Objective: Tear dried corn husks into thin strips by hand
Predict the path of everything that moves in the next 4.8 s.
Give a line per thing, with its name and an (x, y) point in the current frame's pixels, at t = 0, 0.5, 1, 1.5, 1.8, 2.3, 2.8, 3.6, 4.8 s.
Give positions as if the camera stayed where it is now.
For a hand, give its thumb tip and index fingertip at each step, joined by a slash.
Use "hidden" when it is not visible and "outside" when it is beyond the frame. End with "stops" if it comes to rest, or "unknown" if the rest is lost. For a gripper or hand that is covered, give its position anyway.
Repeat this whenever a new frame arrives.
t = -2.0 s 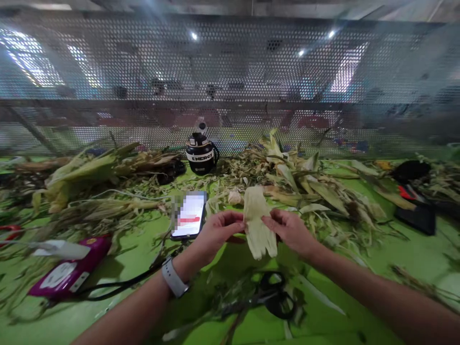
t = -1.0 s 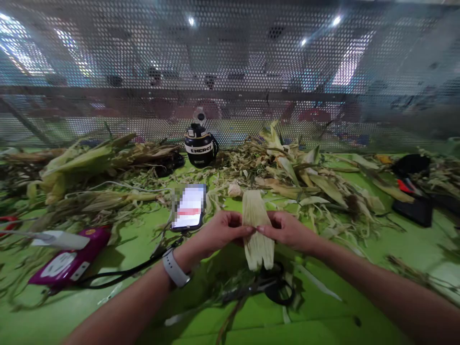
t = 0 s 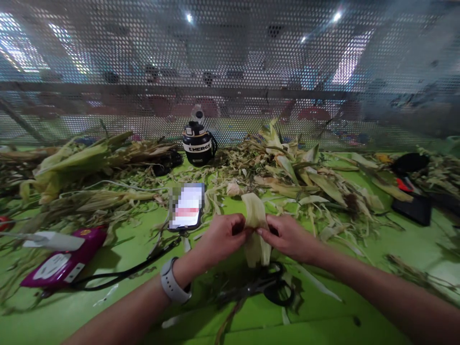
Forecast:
pale corn husk: (256, 230) (256, 219) (226, 202) (244, 221) (256, 231) (256, 231) (256, 236) (257, 237) (259, 231)
pale corn husk strip: hidden hidden (322, 167) (277, 238) hidden hidden hidden hidden hidden
left hand: (249, 232)/(244, 240) (248, 228)/(245, 238) (232, 203)/(227, 206) (249, 221)/(242, 217) (257, 230)/(249, 226) (256, 232)/(249, 232) (258, 236)/(249, 240) (252, 236)/(249, 244) (248, 236)/(247, 242)
right hand: (259, 231)/(267, 237) (260, 227)/(259, 231) (310, 170)/(312, 176) (268, 217)/(275, 219) (254, 232)/(263, 236) (255, 231)/(266, 235) (257, 237)/(267, 243) (260, 237)/(273, 245) (262, 232)/(265, 241)

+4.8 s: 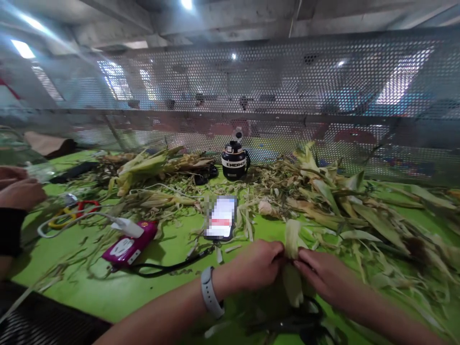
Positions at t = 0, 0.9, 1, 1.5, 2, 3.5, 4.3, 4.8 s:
pale corn husk: (292, 259) (290, 258) (289, 257) (287, 254) (286, 242) (289, 245) (290, 254) (293, 262)
left hand: (280, 261)/(278, 268) (280, 258)/(277, 267) (279, 257)/(276, 267) (278, 258)/(277, 268) (279, 254)/(277, 264) (282, 262)/(280, 272) (280, 258)/(282, 265) (296, 262)/(291, 268)
right hand: (295, 261)/(298, 273) (293, 260)/(296, 270) (292, 260)/(295, 270) (294, 262)/(293, 267) (291, 256)/(291, 262) (294, 266)/(295, 269) (288, 256)/(298, 265) (292, 256)/(292, 261)

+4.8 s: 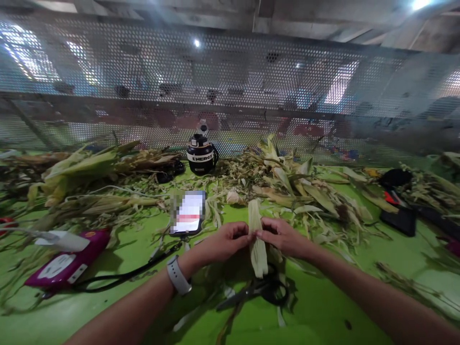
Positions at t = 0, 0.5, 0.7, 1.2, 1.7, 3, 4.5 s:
pale corn husk: (257, 239) (258, 237) (254, 238) (264, 227) (317, 211) (257, 239) (256, 232)
thin corn husk strip: hidden hidden hidden (238, 233) (231, 218) (232, 209) (232, 209)
left hand: (258, 238)/(255, 244) (256, 236)/(253, 242) (252, 235)/(245, 241) (236, 225)/(233, 228) (227, 223)/(226, 221) (259, 238)/(249, 250) (251, 244)/(247, 254)
right hand: (255, 234)/(256, 238) (252, 231)/(260, 241) (252, 231)/(264, 241) (273, 235)/(274, 248) (302, 205)/(301, 230) (257, 236)/(261, 246) (261, 243)/(268, 248)

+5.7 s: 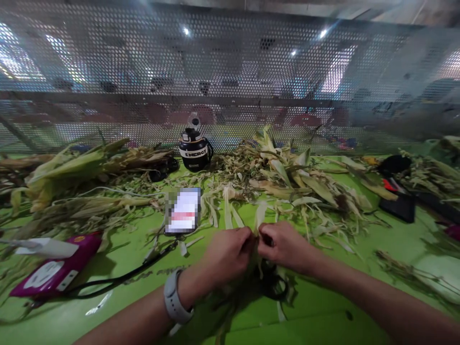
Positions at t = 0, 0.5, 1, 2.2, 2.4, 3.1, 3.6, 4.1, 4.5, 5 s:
pale corn husk: (259, 225) (196, 182) (251, 235) (262, 226) (263, 226) (262, 215) (260, 209) (246, 200) (251, 209) (241, 200)
left hand: (249, 243)/(247, 251) (204, 188)/(205, 195) (254, 235)/(251, 239) (260, 244)/(264, 253) (260, 243)/(263, 253) (259, 233)/(264, 242) (253, 227)/(253, 232) (237, 209)/(239, 213) (244, 229)/(254, 233) (248, 215)/(239, 219)
right hand: (260, 244)/(268, 249) (295, 192)/(300, 201) (263, 237)/(265, 243) (261, 211)/(270, 220) (263, 210)/(271, 219) (255, 223)/(259, 230) (252, 213)/(258, 221) (244, 202)/(245, 211) (249, 218)/(248, 224) (240, 208)/(247, 212)

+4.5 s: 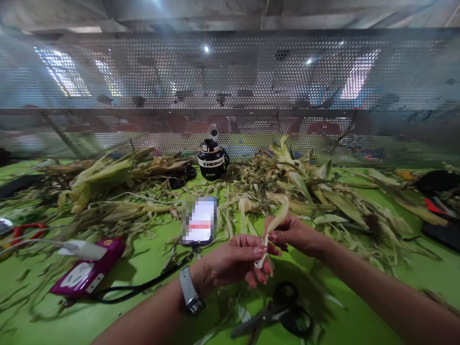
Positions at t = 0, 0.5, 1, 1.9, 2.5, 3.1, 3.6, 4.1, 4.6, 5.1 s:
pale corn husk: (272, 228) (259, 217) (258, 214) (261, 219) (243, 204) (247, 209) (259, 213) (259, 212) (275, 222) (274, 222)
pale corn husk strip: (252, 227) hidden hidden hidden (257, 239) (259, 202) (267, 224) (289, 206) (277, 219) (275, 218)
left hand: (265, 251)/(274, 255) (267, 234)/(257, 236) (263, 235)/(256, 238) (266, 242)/(254, 238) (249, 219)/(248, 222) (253, 224)/(250, 227) (261, 236)/(258, 238) (263, 235)/(257, 238) (268, 245)/(268, 245) (266, 245)/(266, 244)
right hand: (270, 238)/(267, 243) (259, 225)/(265, 229) (258, 223)/(265, 230) (259, 225)/(263, 230) (263, 246)/(265, 243) (264, 220)/(266, 220) (265, 241)/(263, 232) (273, 225)/(265, 215) (268, 232)/(262, 225) (267, 236)/(261, 229)

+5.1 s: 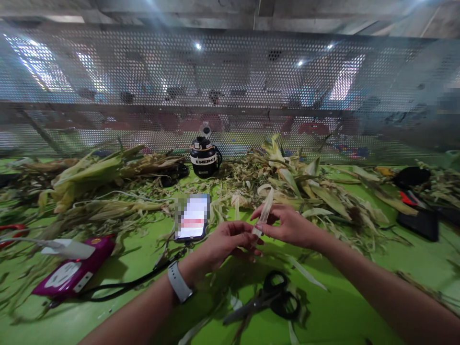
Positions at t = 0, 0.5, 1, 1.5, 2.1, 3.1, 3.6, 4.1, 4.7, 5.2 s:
pale corn husk: (264, 215) (222, 182) (217, 182) (232, 195) (241, 192) (239, 198) (249, 228) (259, 230) (260, 220) (254, 213)
thin corn husk strip: (236, 207) (236, 207) (241, 217) (260, 181) (240, 193) (241, 199) (251, 211) (263, 226) (265, 215) (260, 207)
pale corn husk strip: (265, 212) (222, 182) (217, 182) (232, 195) (241, 192) (239, 198) (248, 213) (259, 230) (260, 220) (254, 213)
left hand: (257, 236)/(257, 236) (225, 201)/(222, 199) (223, 198)/(220, 199) (240, 214)/(239, 215) (251, 221)/(248, 220) (250, 221)/(249, 228) (243, 236)/(246, 237) (244, 226)/(246, 233) (237, 213)/(238, 209) (270, 223)/(280, 227)
right hand: (258, 228)/(252, 222) (253, 215)/(256, 217) (258, 236)/(255, 235) (267, 201)/(266, 193) (254, 215)/(259, 213) (249, 224)/(255, 222) (249, 232)/(252, 230) (276, 230)/(280, 246) (287, 225)/(290, 238) (266, 222)/(270, 234)

